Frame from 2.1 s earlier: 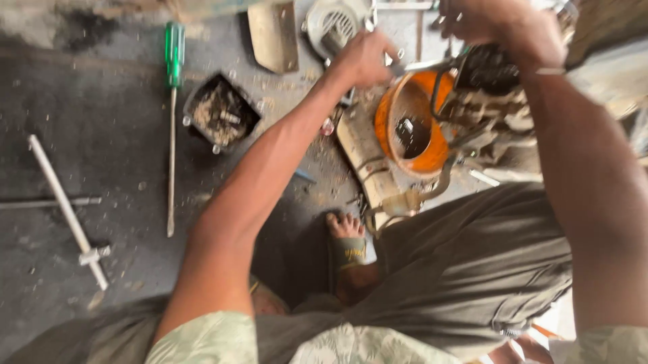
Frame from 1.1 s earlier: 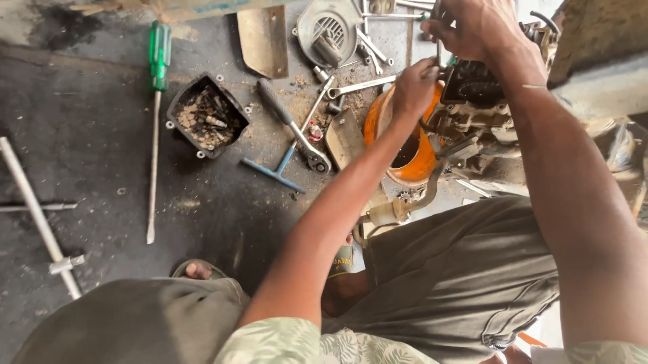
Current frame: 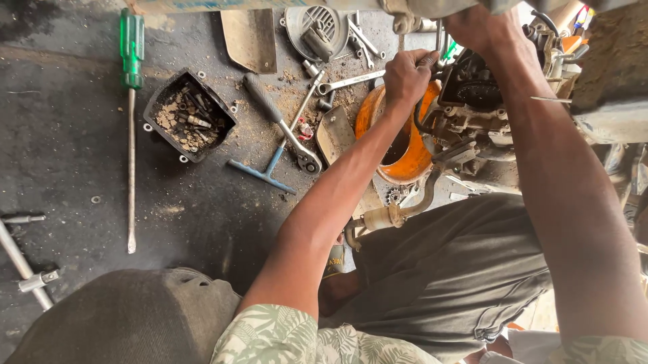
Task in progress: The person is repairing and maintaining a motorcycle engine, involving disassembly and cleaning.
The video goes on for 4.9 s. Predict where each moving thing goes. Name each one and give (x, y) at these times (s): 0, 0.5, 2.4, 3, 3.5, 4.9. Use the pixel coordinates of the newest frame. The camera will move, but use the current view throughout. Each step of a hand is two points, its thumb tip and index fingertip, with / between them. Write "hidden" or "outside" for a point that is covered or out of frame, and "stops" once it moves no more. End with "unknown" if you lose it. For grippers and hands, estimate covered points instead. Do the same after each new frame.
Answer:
long ring spanner: (438, 37) (437, 45) hidden outside outside (439, 14)
left hand: (434, 54)/(432, 57) (431, 57)/(428, 59) (392, 33)/(397, 24) (395, 46)/(402, 17) (393, 52)/(407, 24) (401, 74)/(418, 45)
right hand: (450, 0)/(455, 15) (449, 13)/(455, 1) unknown

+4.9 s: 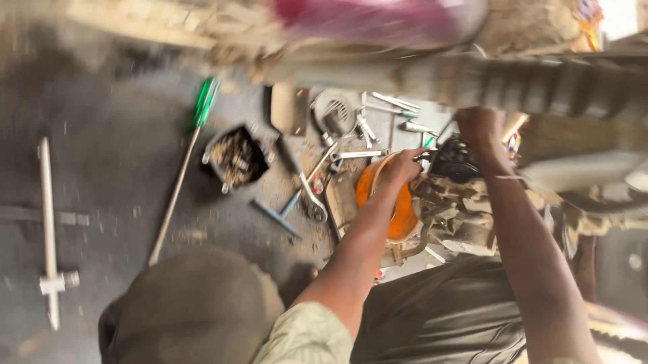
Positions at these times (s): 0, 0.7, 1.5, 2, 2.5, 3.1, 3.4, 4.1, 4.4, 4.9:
long ring spanner: (446, 128) hidden hidden (411, 135) (450, 161) (527, 215) (578, 270) (521, 313) (463, 294) (398, 274)
left hand: (415, 167)/(429, 147) (366, 226)/(362, 222) outside outside outside (422, 243)/(421, 228) (438, 186)/(433, 177) (440, 191)/(444, 184) (437, 191)/(449, 176) (420, 183)/(432, 177)
right hand: (464, 109)/(467, 102) (464, 116)/(467, 111) (474, 110)/(479, 105) (424, 91)/(428, 86) (425, 103)/(426, 95) (482, 194)/(478, 186) (533, 228)/(531, 221) (467, 272)/(459, 264) (388, 271)/(384, 267) (360, 273)/(364, 268)

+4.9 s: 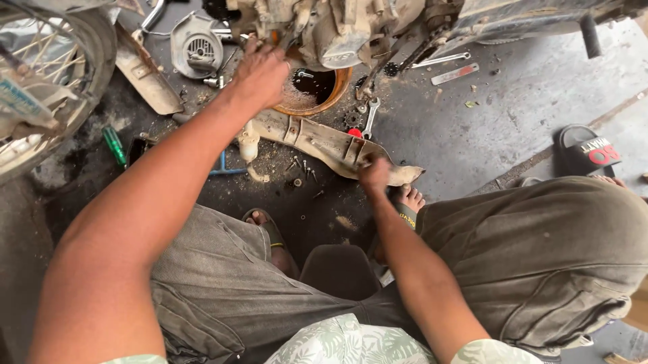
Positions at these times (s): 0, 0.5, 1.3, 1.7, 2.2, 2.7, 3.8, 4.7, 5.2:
blue T-handle socket wrench: (223, 157) (223, 157) (223, 157) (223, 157) (223, 157) (223, 125) (223, 130) (163, 61) (175, 73)
long ring spanner: (349, 155) (296, 147) (296, 147) (296, 147) (296, 147) (296, 147) (296, 147) (296, 147) hidden
long dirty beige guard cover: (324, 144) (326, 144) (304, 150) (285, 134) (288, 137) (289, 134) (283, 135) stops
left hand: (263, 78)/(279, 55) (251, 81)/(271, 44) (258, 68)/(277, 48) (320, 160)/(317, 148) (297, 167)/(293, 168) (255, 155)/(233, 144) (239, 160)/(235, 161) (166, 82)/(142, 86) (109, 40)/(119, 62)
right hand: (363, 165)/(367, 157) (383, 160)/(390, 162) (343, 149)/(345, 138) (332, 157)/(332, 150) (328, 166)/(327, 161) (320, 169)/(318, 160) (322, 163)/(322, 159) (314, 88)/(313, 82) (241, 90)/(241, 80)

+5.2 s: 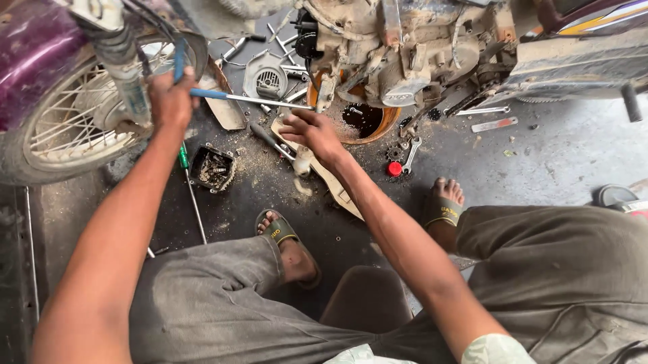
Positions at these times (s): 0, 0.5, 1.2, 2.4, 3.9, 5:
blue T-handle socket wrench: (238, 98) (229, 68) (235, 44) (242, 36) (229, 52) (227, 53)
left hand: (190, 67)/(194, 85) (167, 59)/(177, 81) (160, 61)/(165, 69) (181, 56)/(141, 40) (174, 60)/(140, 38) (192, 72)/(138, 38)
right hand: (293, 117)/(292, 109) (286, 69)/(277, 71) (277, 59)/(271, 56) (311, 57)/(301, 55) (302, 55)/(296, 47) (302, 55)/(298, 42)

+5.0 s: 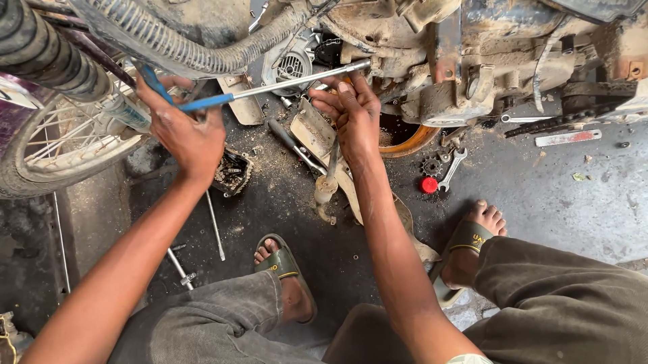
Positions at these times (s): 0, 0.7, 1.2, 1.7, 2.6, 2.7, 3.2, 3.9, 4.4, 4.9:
left hand: (213, 99)/(148, 72) (230, 101)/(135, 58) (237, 91)/(136, 52) (228, 97)/(133, 58) (231, 93)/(140, 57) (229, 96)/(139, 60) (229, 99)/(140, 70) (230, 98)/(146, 62) (232, 98)/(151, 57) (233, 90)/(151, 53)
right hand: (343, 84)/(341, 64) (343, 83)/(348, 61) (344, 90)/(354, 64) (344, 90)/(353, 65) (346, 91)/(358, 67) (344, 92)/(356, 67) (342, 90)/(353, 66) (343, 88)/(354, 64) (346, 92)/(359, 67) (346, 93)/(359, 67)

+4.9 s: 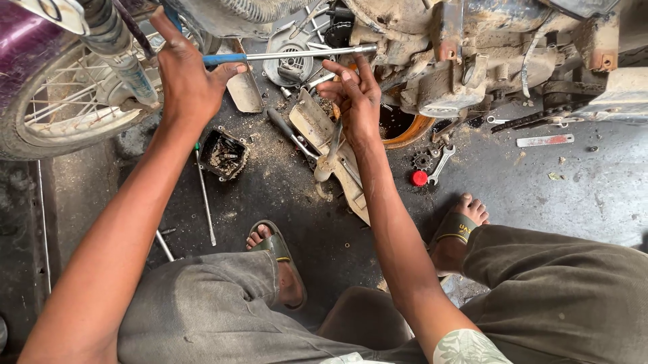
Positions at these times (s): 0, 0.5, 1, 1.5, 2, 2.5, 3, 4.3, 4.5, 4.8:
blue T-handle socket wrench: (259, 57) (266, 55) (263, 61) (268, 60) (271, 62) (260, 100) (252, 161) (244, 210) stops
short open-end spanner: (441, 165) (441, 165) (441, 165) (441, 165) (441, 165) (441, 165) (441, 165) (439, 173) (441, 190) (435, 166)
left hand: (234, 63)/(153, 15) (242, 61)/(180, 23) (247, 69)/(181, 29) (238, 64)/(173, 18) (248, 62)/(195, 45) (215, 100)/(203, 97) (235, 138)/(229, 129) (269, 193)/(270, 177) (261, 162)/(262, 149) (329, 132)/(327, 133)
right hand: (348, 72)/(360, 49) (350, 71)/(366, 49) (351, 72)/(362, 52) (354, 73)/(366, 53) (348, 73)/(361, 56) (353, 82)/(343, 66) (416, 166)/(417, 158) (428, 184)/(435, 185) (439, 178)/(444, 182) (435, 147)/(433, 153)

